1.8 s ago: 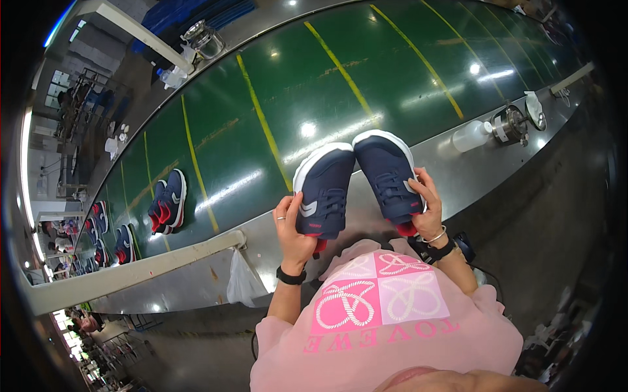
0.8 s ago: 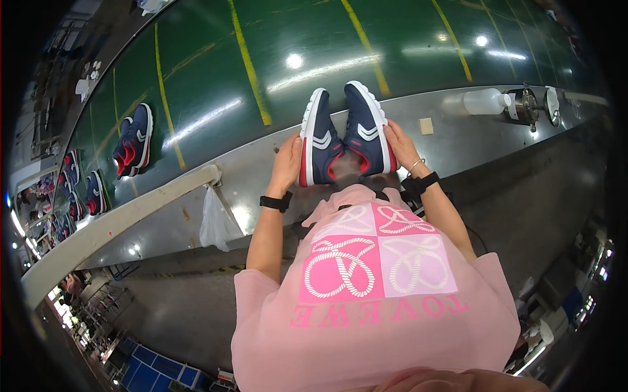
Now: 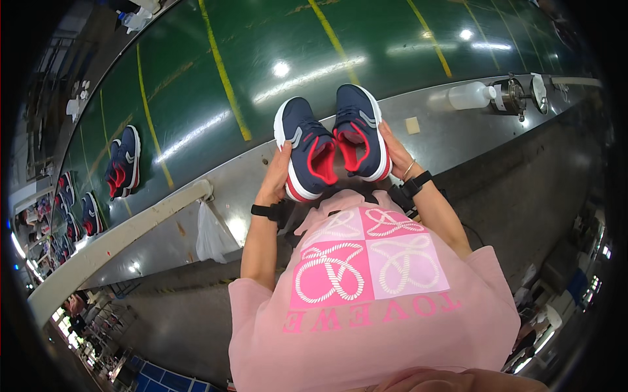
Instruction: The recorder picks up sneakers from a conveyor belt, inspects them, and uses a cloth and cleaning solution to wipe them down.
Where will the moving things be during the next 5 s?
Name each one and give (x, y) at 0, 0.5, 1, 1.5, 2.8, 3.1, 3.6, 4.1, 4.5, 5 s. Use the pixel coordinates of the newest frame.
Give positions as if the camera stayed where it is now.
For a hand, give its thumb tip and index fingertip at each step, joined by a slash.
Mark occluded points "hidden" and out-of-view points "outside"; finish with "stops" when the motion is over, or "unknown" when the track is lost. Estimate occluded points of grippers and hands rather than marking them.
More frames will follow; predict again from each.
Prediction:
navy sneaker with red lining: (304, 149) (318, 143) (319, 144) (316, 146) (301, 140) (303, 140) (303, 142) (298, 141) (300, 126) (285, 30)
navy sneaker with red lining: (361, 132) (357, 132) (357, 132) (352, 134) (356, 128) (357, 129) (358, 131) (355, 127) (347, 119) (313, 22)
left hand: (287, 141)/(297, 139) (290, 138)/(320, 134) (292, 138)/(321, 135) (290, 140)/(310, 136) (296, 169)/(310, 153) (296, 170)/(312, 155) (297, 174)/(311, 158) (297, 177)/(300, 157) (293, 156)/(285, 129) (286, 43)/(276, 35)
right hand: (382, 124)/(370, 119) (376, 126)/(351, 128) (375, 125)/(352, 127) (372, 130)/(354, 126) (373, 145)/(352, 144) (376, 143)/(354, 144) (374, 144)/(354, 142) (377, 151)/(362, 129) (364, 139)/(364, 125) (331, 26)/(329, 27)

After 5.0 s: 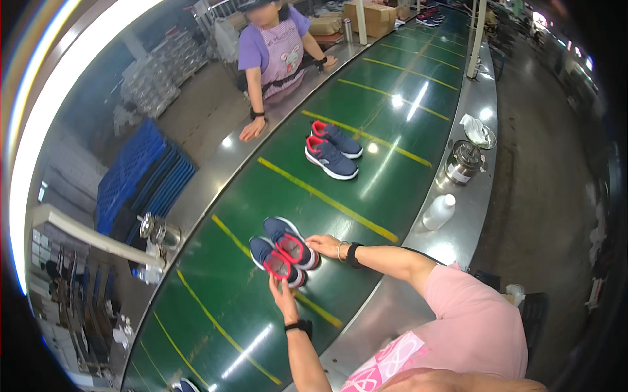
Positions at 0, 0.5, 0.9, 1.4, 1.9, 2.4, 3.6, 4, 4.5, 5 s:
navy sneaker with red lining: (276, 263) (261, 276) stops
navy sneaker with red lining: (291, 244) (276, 255) stops
navy sneaker with red lining: (337, 139) (337, 139) (336, 142) (322, 172) (365, 337) (352, 338) (350, 350) (351, 350) (350, 350) (344, 358)
navy sneaker with red lining: (331, 158) (331, 158) (316, 156) (325, 202) (388, 317) (382, 320) (386, 318) (388, 320) (391, 312) (391, 312)
left hand: (283, 279)/(272, 273) (320, 314)/(315, 309) (329, 324)/(322, 317) (331, 325)/(329, 318) (340, 347)/(332, 339) (350, 349)/(329, 334) (353, 358)/(353, 343) (356, 360)/(357, 345) (355, 362)/(354, 348) (352, 363)/(322, 348)
right hand: (307, 244)/(306, 241) (330, 170)/(321, 148) (323, 163)/(320, 148) (335, 212)/(331, 200) (385, 331)/(382, 329) (389, 331)/(388, 305) (399, 308)/(383, 313) (402, 310)/(385, 317) (412, 305)/(398, 310) (414, 312)/(406, 293)

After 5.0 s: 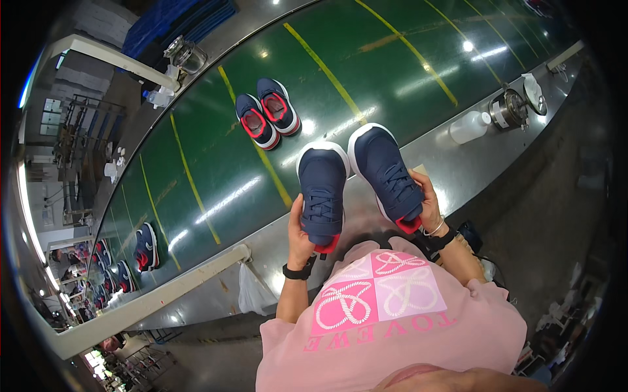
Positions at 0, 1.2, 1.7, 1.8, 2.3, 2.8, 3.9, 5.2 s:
navy sneaker with red lining: (322, 194) (329, 189) (341, 203) (339, 203) (340, 203) (340, 203) (339, 201) (341, 210)
navy sneaker with red lining: (388, 174) (383, 176) (378, 193) (378, 193) (379, 192) (379, 193) (373, 192) (374, 205)
left hand: (324, 221)/(301, 193) (330, 222)/(316, 200) (322, 210)/(320, 201) (320, 209)/(322, 204) (317, 206)/(323, 204) (327, 201)/(322, 194) (315, 196)/(340, 189) (340, 246)/(344, 237)
right hand: (406, 197)/(407, 172) (399, 207)/(396, 185) (396, 191)/(397, 177) (396, 190)/(394, 180) (397, 186)/(393, 180) (391, 189)/(389, 178) (385, 181)/(365, 188) (529, 123)/(528, 117)

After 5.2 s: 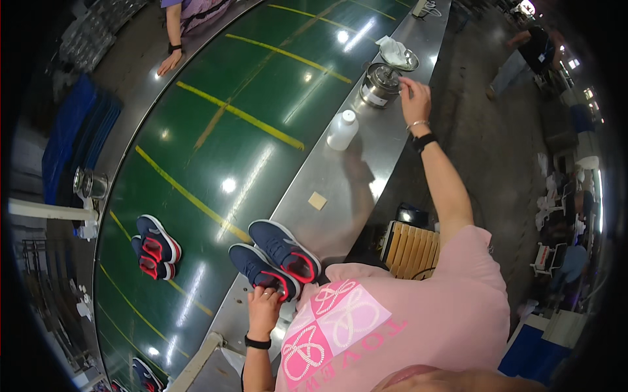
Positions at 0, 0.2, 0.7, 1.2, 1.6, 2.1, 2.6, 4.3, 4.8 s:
navy sneaker with red lining: (264, 272) (267, 282) (263, 256) (265, 250) (266, 247) (268, 242) (272, 234) (250, 278) (249, 277)
white cloth: (394, 52) (394, 52) (401, 55) (409, 71) (402, 71) (403, 61) (412, 52) hidden hidden
left hand: (281, 302)/(279, 294) (271, 301)/(261, 297) (265, 266)/(254, 264) (268, 260)/(256, 259) (269, 256)/(256, 254) (271, 249)/(258, 247) (277, 240)/(264, 239) (259, 267)/(248, 272) (257, 270)/(249, 276)
right hand: (401, 89)/(397, 84) (409, 64)/(407, 59) (415, 53)/(415, 56) (418, 43)/(414, 44) (402, 46)/(407, 49) (407, 51)/(405, 53) (427, 47)/(422, 45) unknown

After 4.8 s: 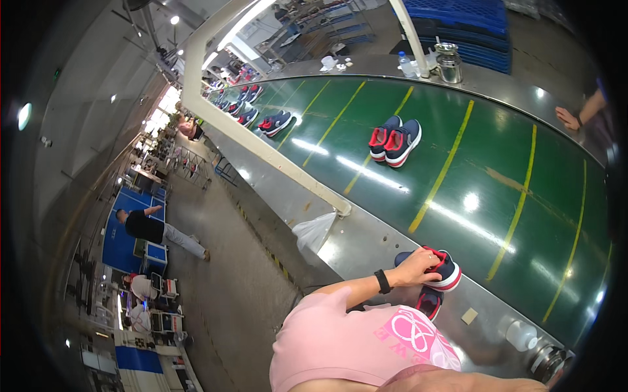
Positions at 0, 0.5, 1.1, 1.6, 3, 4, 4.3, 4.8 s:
navy sneaker with red lining: (432, 269) (438, 272) (425, 274) (420, 275) (411, 273) (425, 272) (429, 269) (433, 268)
white cloth: hidden hidden (546, 361) (459, 298) (429, 245) (446, 292) (448, 292) (454, 287)
left hand: (438, 277)/(433, 269) (434, 283)/(429, 276) (422, 294)/(417, 286) (417, 296)/(419, 284) (418, 296)/(418, 289) (423, 289)/(425, 280) (427, 283)/(422, 277) (435, 270)/(433, 270)

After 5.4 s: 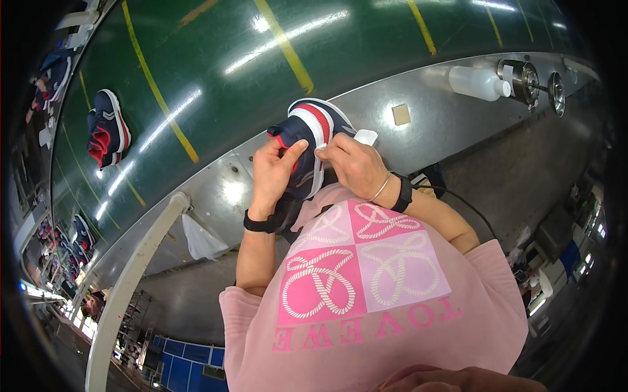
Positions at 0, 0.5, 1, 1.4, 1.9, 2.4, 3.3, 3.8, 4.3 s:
navy sneaker with red lining: (304, 147) (301, 166) (274, 158) (278, 138) (278, 137) (278, 138) (178, 113) (158, 127) (158, 127)
navy sneaker with red lining: (337, 129) (337, 129) (337, 129) (337, 129) (337, 129) (337, 129) (216, 78) (171, 94) (171, 94)
white cloth: (361, 140) (347, 141) (445, 122) (541, 102) (530, 73) (551, 104) stops
left hand: (304, 140)/(303, 138) (289, 141)/(294, 141) (307, 168)/(287, 163) (304, 182)/(305, 172) (305, 182)/(304, 171) (307, 179)/(305, 169) (228, 142)/(215, 134) (235, 151)/(206, 138) (280, 187)/(251, 181)
right hand: (332, 158)/(324, 154) (323, 155)/(314, 153) (450, 96)/(450, 88) (553, 92)/(554, 84) (539, 72)/(537, 67) (489, 94)/(483, 84) (273, 120)/(268, 101) (255, 115)/(251, 109) (334, 133)/(346, 150)

